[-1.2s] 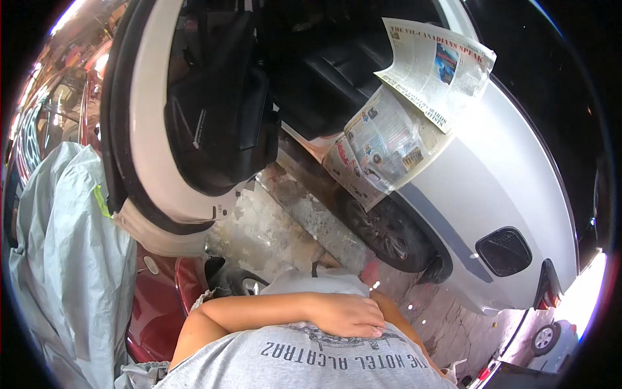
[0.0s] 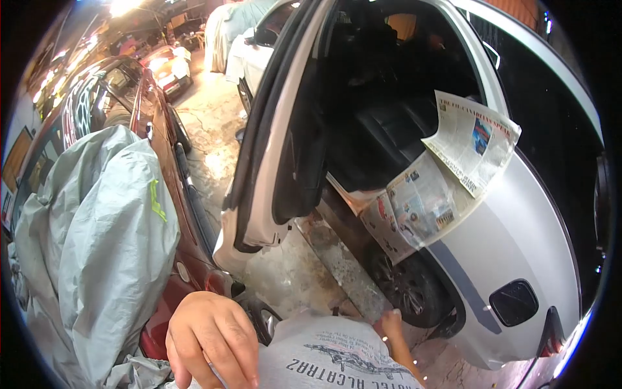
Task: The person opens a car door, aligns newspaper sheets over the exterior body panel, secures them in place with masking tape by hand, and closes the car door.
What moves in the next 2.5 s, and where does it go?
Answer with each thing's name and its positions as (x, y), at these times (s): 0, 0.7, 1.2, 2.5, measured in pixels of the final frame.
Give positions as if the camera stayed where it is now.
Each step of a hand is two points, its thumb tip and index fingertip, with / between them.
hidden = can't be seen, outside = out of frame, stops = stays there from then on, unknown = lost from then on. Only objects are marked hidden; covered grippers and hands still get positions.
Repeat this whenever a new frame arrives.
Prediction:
white rear car door: (272, 151) (290, 134) (346, 143) (391, 140)
roll of masking tape: hidden (327, 96) (440, 99) (533, 135)
left hand: (177, 378)/outside (344, 301)/(343, 305) (296, 308)/(293, 307) (276, 265)/(272, 266)
right hand: (382, 316)/(384, 313) (248, 146)/(298, 68) (395, 142)/(424, 90) (515, 126)/(519, 123)

